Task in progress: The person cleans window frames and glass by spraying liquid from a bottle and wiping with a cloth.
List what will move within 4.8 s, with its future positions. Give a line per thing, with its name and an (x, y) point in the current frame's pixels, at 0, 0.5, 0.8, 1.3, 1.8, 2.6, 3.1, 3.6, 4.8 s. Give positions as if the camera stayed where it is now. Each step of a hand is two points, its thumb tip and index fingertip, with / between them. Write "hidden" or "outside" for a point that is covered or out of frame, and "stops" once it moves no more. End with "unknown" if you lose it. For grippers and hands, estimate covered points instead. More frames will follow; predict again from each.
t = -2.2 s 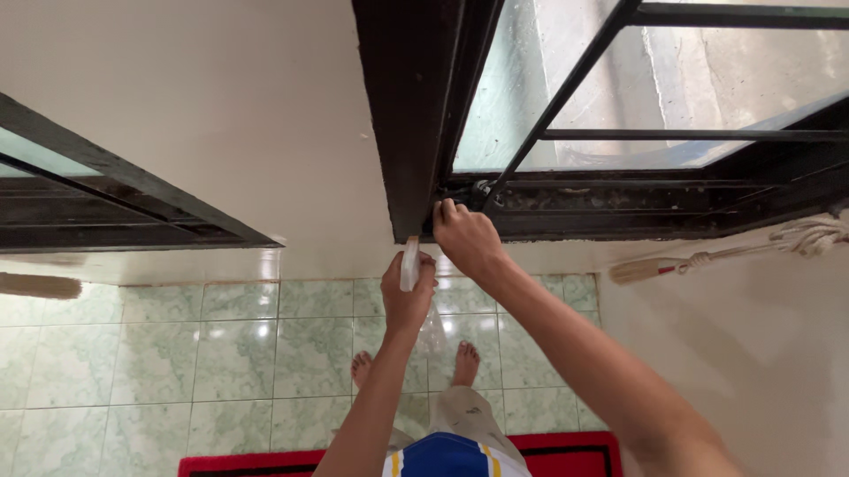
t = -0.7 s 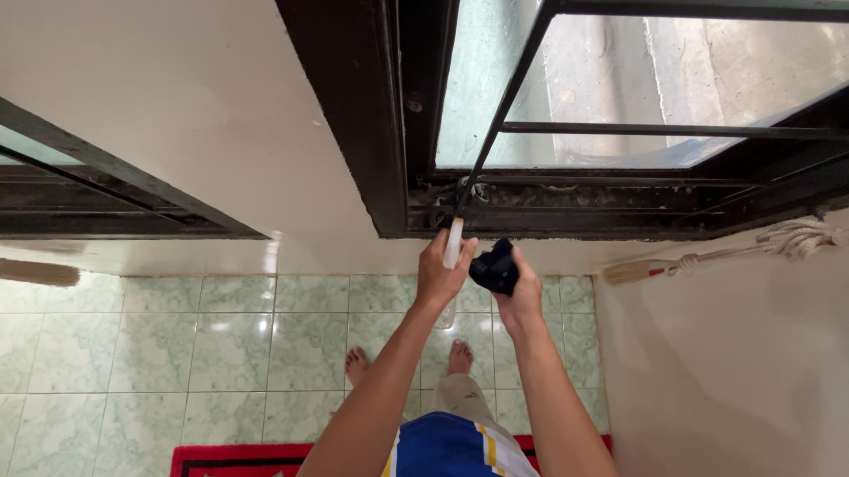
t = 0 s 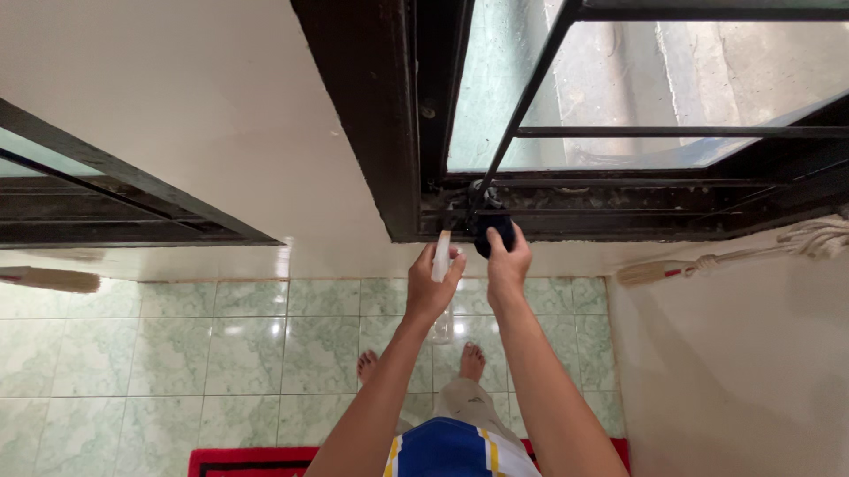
clear spray bottle with white trigger: (440, 289) (418, 296) (417, 296) (423, 295) (429, 295) (487, 304) (540, 322) (588, 324) (743, 289)
dark navy cloth: (494, 232) (453, 227) (456, 229) (455, 227) (456, 226) (522, 271) (589, 284) (648, 292) (793, 278)
left hand: (462, 256)/(455, 254) (434, 261)/(433, 264) (432, 259)/(431, 261) (438, 261)/(437, 263) (444, 260)/(442, 261) (497, 270)/(492, 271) (564, 284)/(567, 276) (625, 296)/(624, 290) (782, 256)/(759, 259)
right hand: (492, 231)/(499, 219) (466, 223)/(469, 220) (465, 229)/(468, 222) (464, 222)/(466, 218) (467, 219)/(469, 219) (539, 277)/(531, 270) (627, 277)/(596, 269) (666, 293)/(660, 281) (806, 272)/(797, 266)

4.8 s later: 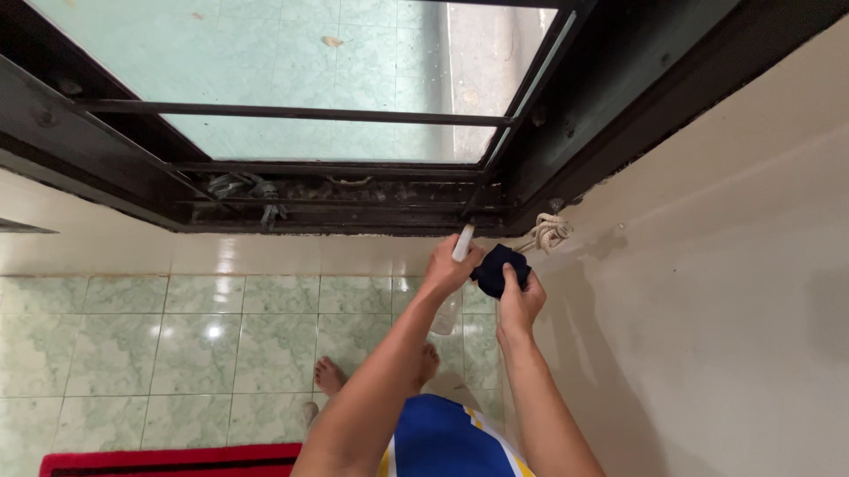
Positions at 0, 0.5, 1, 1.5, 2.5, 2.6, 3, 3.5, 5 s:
clear spray bottle with white trigger: (452, 281) (440, 278) (440, 278) (460, 280) (372, 286) (370, 287) (375, 290) (337, 293) (285, 311)
dark navy cloth: (500, 270) (487, 269) (484, 271) (498, 278) (462, 223) (466, 225) (463, 228) (416, 224) (371, 226)
left hand: (483, 248)/(473, 251) (467, 237)/(456, 244) (467, 240)/(453, 253) (490, 247)/(480, 252) (395, 247)/(391, 253) (395, 250)/(391, 256) (395, 252)/(393, 256) (354, 255)/(354, 264) (285, 264)/(293, 259)
right hand: (508, 264)/(507, 259) (494, 263)/(495, 259) (492, 264)/(491, 260) (505, 271)/(504, 267) (463, 244)/(463, 212) (471, 246)/(469, 212) (457, 251)/(459, 221) (418, 243)/(422, 212) (365, 245)/(363, 210)

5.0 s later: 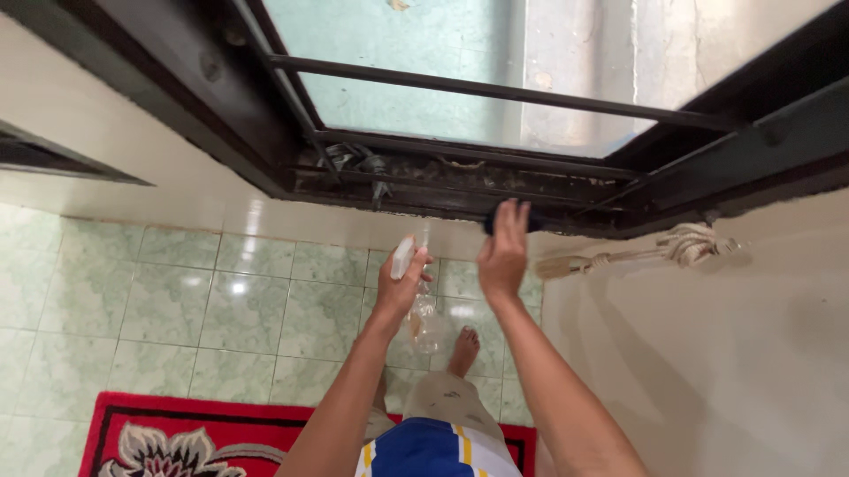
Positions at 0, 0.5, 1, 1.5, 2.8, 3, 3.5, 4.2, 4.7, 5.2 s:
clear spray bottle with white trigger: (415, 299) (375, 253) (338, 257) (321, 276) (233, 289) (228, 293) (220, 295) (194, 297) (192, 302) (194, 310)
dark navy cloth: (509, 219) (485, 218) (459, 217) (421, 210) (333, 203) (305, 199) (309, 204) (260, 194) (250, 193) (244, 198)
left hand: (423, 250)/(421, 244) (383, 213)/(356, 187) (354, 227)/(347, 194) (340, 243)/(342, 229) (246, 258)/(253, 247) (245, 261)/(251, 249) (236, 268)/(244, 257) (208, 265)/(217, 254) (205, 270)/(213, 259) (212, 273)/(222, 262)
right hand: (497, 238)/(505, 201) (475, 239)/(480, 203) (447, 234)/(453, 199) (420, 233)/(417, 197) (327, 221)/(320, 185) (301, 221)/(296, 183) (297, 223)/(297, 192) (261, 217)/(249, 182) (242, 210)/(236, 175) (246, 229)/(229, 192)

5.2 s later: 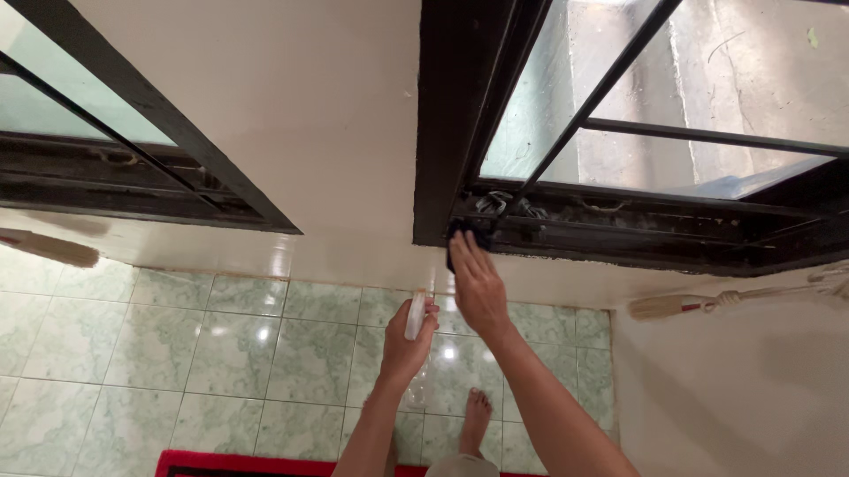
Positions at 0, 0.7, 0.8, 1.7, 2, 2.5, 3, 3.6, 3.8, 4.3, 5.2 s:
clear spray bottle with white trigger: (414, 352) (468, 386) (458, 385) outside hidden hidden hidden hidden hidden hidden hidden
dark navy cloth: (467, 242) (522, 313) (514, 313) outside hidden hidden hidden hidden hidden hidden hidden
left hand: (431, 315)/(434, 304) (468, 332)/(468, 322) (459, 321)/(459, 318) outside unknown
right hand: (463, 272)/(457, 237) (547, 307)/(530, 295) (556, 311)/(534, 298) outside unknown

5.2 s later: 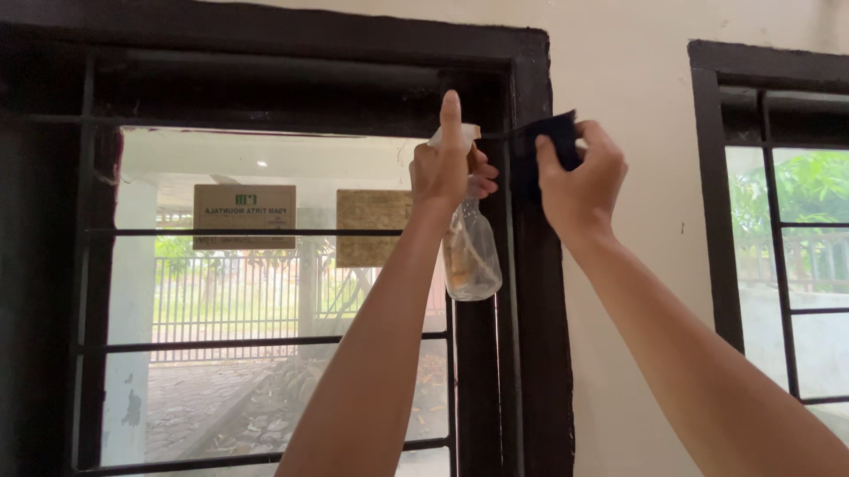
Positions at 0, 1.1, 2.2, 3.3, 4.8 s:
clear spray bottle with white trigger: (467, 223) (411, 244) (382, 252) (390, 255) (368, 241)
dark navy cloth: (547, 156) (486, 79) (447, 157) (466, 156) (423, 100)
left hand: (449, 94)/(480, 159) (370, 113)/(427, 154) (364, 130)/(413, 174) (371, 131)/(416, 175) (333, 112)/(401, 149)
right hand: (544, 135)/(557, 141) (488, 87)/(482, 79) (449, 149)/(452, 135) (475, 146)/(468, 138) (432, 87)/(444, 88)

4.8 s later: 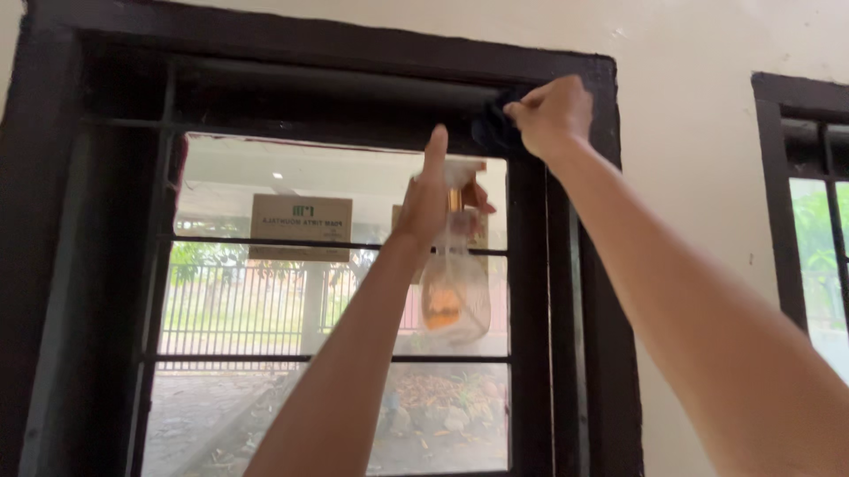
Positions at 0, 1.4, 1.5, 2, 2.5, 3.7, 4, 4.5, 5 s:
clear spray bottle with white trigger: (455, 260) (453, 270) (453, 273) (439, 270) (429, 244) (389, 244) (300, 243) (238, 261) (237, 261)
dark navy cloth: (501, 122) (491, 151) (490, 153) (488, 137) (551, 122) (495, 128) (470, 173) (457, 170) (451, 167)
left hand: (438, 129)/(489, 168) (446, 145)/(481, 187) (445, 146)/(480, 188) (440, 140)/(473, 185) (434, 110)/(462, 174) (367, 106)/(413, 156) (266, 98)/(339, 147) (197, 119)/(288, 170) (191, 127)/(277, 167)
right hand: (513, 110)/(524, 110) (501, 145)/(516, 147) (503, 145)/(518, 149) (497, 124)/(512, 135) (568, 103)/(575, 110) (499, 109)/(493, 96) (478, 156)/(471, 142) (467, 157)/(461, 136) (464, 145)/(443, 135)

